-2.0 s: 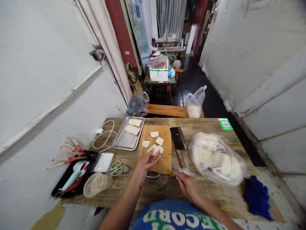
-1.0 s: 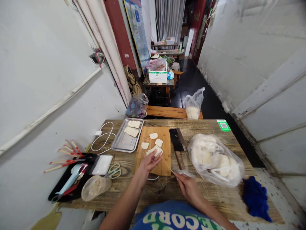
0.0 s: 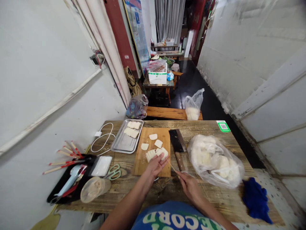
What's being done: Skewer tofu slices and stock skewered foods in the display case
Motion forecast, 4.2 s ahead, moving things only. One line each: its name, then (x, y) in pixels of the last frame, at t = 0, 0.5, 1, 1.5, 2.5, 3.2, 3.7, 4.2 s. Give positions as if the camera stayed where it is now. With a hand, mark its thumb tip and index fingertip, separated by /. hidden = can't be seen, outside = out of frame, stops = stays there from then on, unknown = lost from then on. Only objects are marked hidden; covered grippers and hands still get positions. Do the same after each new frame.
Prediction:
square white tofu slice: (164, 153) (162, 153) (164, 155) (171, 162) (175, 161) (170, 163) stops
left hand: (163, 155)/(162, 152) (158, 150)/(159, 149) (162, 152)/(162, 151) (169, 158)/(170, 156) (160, 144)/(161, 139) (157, 144)/(157, 142) (159, 144)/(159, 143) (160, 143)/(161, 143)
right hand: (180, 177)/(174, 173) (180, 176)/(175, 172) (180, 177)/(174, 173) (178, 172)/(174, 168) (181, 167)/(177, 167) (177, 170)/(173, 170) stops

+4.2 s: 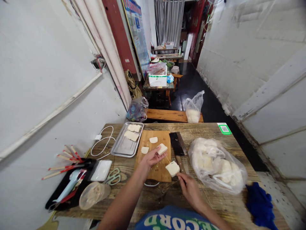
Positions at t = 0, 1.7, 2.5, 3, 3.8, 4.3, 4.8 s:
bamboo skewer: (175, 171) (180, 175) (181, 175) (181, 176) (179, 175) (179, 171) (180, 170)
square white tofu slice: (173, 169) (179, 172) (181, 174) (181, 175) (179, 173) (178, 169) (178, 166)
square white tofu slice: (162, 149) (168, 154) (167, 152) (168, 154) (170, 158) (174, 159) (174, 156)
left hand: (161, 147)/(162, 147) (166, 152)/(166, 151) (165, 152)/(166, 150) (167, 154)/(168, 152) (170, 158)/(170, 156) (172, 158)/(173, 158) (172, 157)/(173, 157)
right hand: (180, 177)/(175, 175) (187, 183)/(179, 179) (189, 184)/(182, 179) (189, 184)/(181, 183) (187, 183)/(179, 181) (185, 178)/(179, 174) (183, 174)/(180, 176)

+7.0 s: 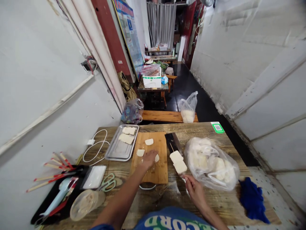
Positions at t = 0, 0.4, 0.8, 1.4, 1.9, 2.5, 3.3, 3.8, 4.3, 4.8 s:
bamboo skewer: (180, 168) (178, 172) (175, 172) (171, 173) (170, 174) (169, 174) (170, 175) (171, 173) (169, 172) (169, 168)
square white tofu slice: (180, 167) (177, 170) (175, 172) (171, 173) (170, 174) (169, 174) (170, 175) (171, 173) (169, 172) (168, 167)
square white tofu slice: (176, 157) (173, 160) (170, 163) (166, 163) (164, 165) (164, 165) (165, 165) (165, 165) (163, 163) (164, 157)
right hand: (186, 178)/(182, 178) (183, 180)/(179, 181) (181, 182)/(177, 184) (178, 182)/(175, 184) (176, 184)/(173, 185) (176, 184)/(173, 185) (178, 184)/(173, 186) (178, 183)/(173, 183) (176, 182)/(171, 182) (175, 178)/(171, 178)

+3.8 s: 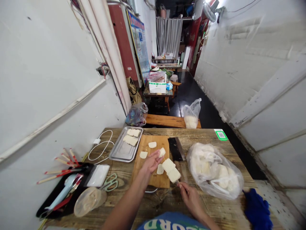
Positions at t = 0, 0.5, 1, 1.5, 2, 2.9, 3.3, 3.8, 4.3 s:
bamboo skewer: (174, 175) (172, 173) (172, 169) (171, 169) (171, 169) (172, 165) (171, 167) (170, 166) (162, 167)
square white tofu slice: (174, 175) (172, 174) (172, 168) (171, 168) (170, 168) (172, 164) (170, 165) (168, 162) (160, 163)
square white tofu slice: (169, 166) (167, 164) (168, 159) (166, 158) (165, 158) (167, 151) (165, 153) (165, 153) (156, 154)
small white tofu slice: (162, 152) (162, 153) (163, 148) (161, 148) (161, 148) (164, 144) (162, 146) (162, 145) (151, 147)
left hand: (159, 153)/(159, 150) (159, 153)/(159, 150) (167, 160)/(168, 159) (169, 162)/(168, 158) (169, 160)/(167, 158) (172, 167)/(171, 165) (173, 167)/(172, 165) (169, 167)/(170, 166) (164, 172)/(166, 171)
right hand: (181, 185)/(176, 186) (179, 183)/(174, 184) (178, 179)/(174, 179) (177, 179)/(173, 180) (177, 179)/(172, 179) (177, 175)/(173, 175) (176, 177)/(172, 175) (175, 176)/(171, 175) (167, 177)/(164, 175)

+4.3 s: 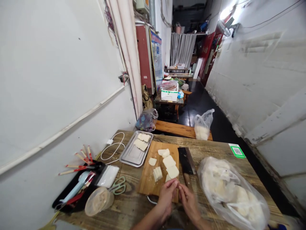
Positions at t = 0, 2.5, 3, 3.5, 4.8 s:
square white tofu slice: (173, 171) (149, 137) stops
square white tofu slice: (169, 162) (145, 136) stops
small white tofu slice: (165, 153) (141, 135) stops
square white tofu slice: hidden hidden hidden (162, 179) (170, 169)
left hand: (178, 183)/(178, 181) (158, 160)/(155, 155) unknown
right hand: (181, 188)/(176, 185) (193, 199)/(192, 196) (210, 208)/(204, 197) (211, 208)/(211, 211) (197, 206)/(189, 196)

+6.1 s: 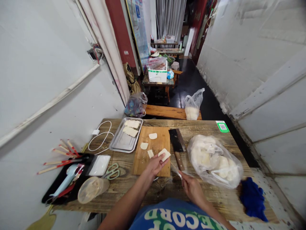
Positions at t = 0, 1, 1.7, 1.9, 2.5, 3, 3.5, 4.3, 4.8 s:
square white tofu slice: (164, 155) (177, 161) (167, 163) (166, 164) (168, 164) stops
white tofu slice: hidden (151, 155) (154, 152) (155, 152) (158, 151) (159, 151) (159, 151) (161, 154) (163, 155)
left hand: (165, 155)/(164, 153) (153, 160)/(149, 151) unknown
right hand: (183, 179)/(177, 172) (186, 175)/(183, 173) (178, 176)/(174, 174) (178, 176)/(173, 174) (179, 177)/(174, 175) stops

